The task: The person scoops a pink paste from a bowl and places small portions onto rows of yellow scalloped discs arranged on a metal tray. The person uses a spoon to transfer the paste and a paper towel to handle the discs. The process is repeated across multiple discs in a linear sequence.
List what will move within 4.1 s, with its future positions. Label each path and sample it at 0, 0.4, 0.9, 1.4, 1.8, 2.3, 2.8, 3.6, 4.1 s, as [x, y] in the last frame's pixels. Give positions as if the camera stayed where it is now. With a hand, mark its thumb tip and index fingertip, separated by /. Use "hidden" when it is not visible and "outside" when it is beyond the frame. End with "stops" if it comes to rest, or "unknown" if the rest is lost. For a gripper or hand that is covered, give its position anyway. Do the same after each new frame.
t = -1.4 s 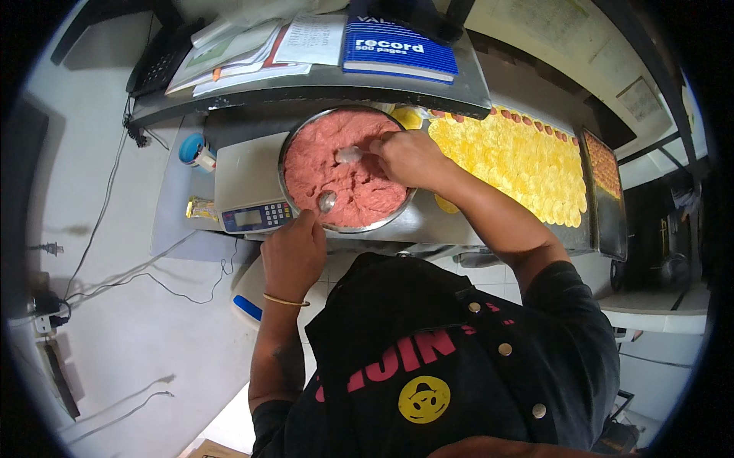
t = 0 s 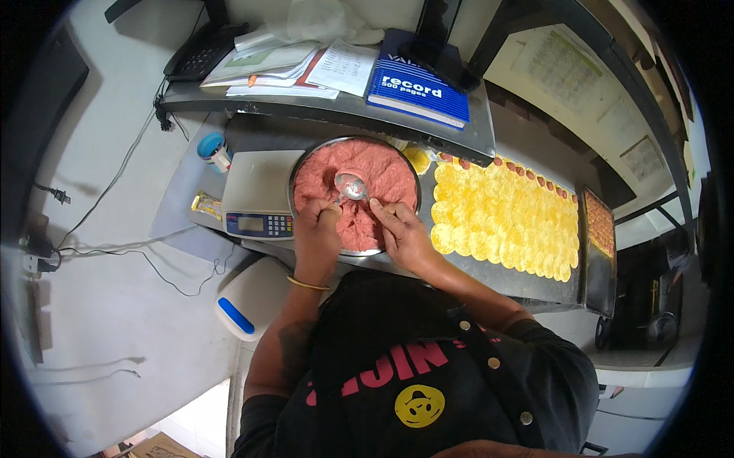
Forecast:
metal spoon: [362, 195] [375, 187] [383, 185] [382, 190] [373, 192] [360, 221] [530, 191] [409, 189] [358, 179]
small round metal measuring scoop: [342, 195] [340, 205] [337, 202] [332, 185] [335, 192] [337, 205] [328, 212] [337, 214] [323, 224]
left hand: [331, 210]/[337, 212] [322, 218]/[326, 224] [317, 214]/[320, 220] [326, 193]/[324, 198] [329, 201]/[326, 205] [327, 220]/[326, 220] [316, 225]/[314, 224] [315, 231]/[319, 227] [313, 242]/[307, 246]
right hand: [386, 225]/[371, 201] [406, 212]/[388, 191] [414, 211]/[396, 190] [407, 219]/[396, 203] [397, 223]/[386, 204] [378, 238]/[366, 229] [525, 216]/[527, 205] [440, 216]/[430, 200] [382, 182]/[376, 176]

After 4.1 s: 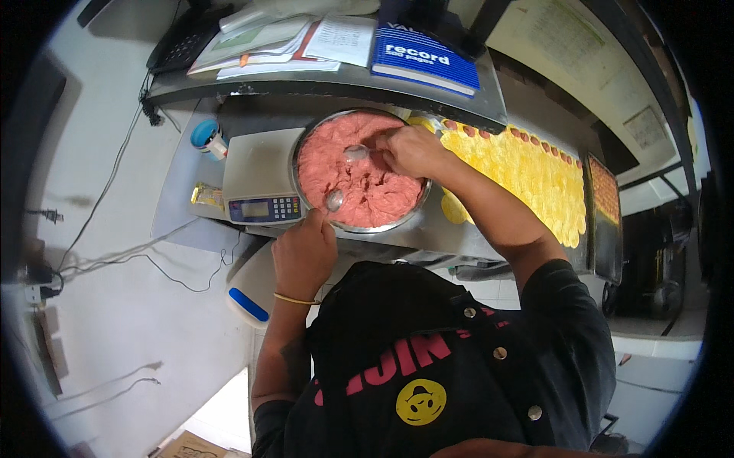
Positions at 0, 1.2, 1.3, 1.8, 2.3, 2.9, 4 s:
metal spoon: [364, 152] [370, 162] [373, 164] [365, 162] [394, 157] [380, 161] [367, 153]
small round metal measuring scoop: [333, 203] [340, 178] [346, 173] [353, 173] [353, 168] [359, 166] [355, 172]
left hand: [325, 223]/[318, 226] [336, 191]/[336, 192] [333, 189]/[338, 196] [349, 185]/[352, 186] [344, 187]/[347, 193] [353, 182]/[359, 189] [344, 181]/[344, 188]
right hand: [389, 154]/[382, 148] [403, 185]/[391, 169] [405, 189]/[392, 172] [396, 198]/[380, 171] [419, 189]/[406, 166] [405, 198]/[392, 171] [393, 183]/[377, 160]

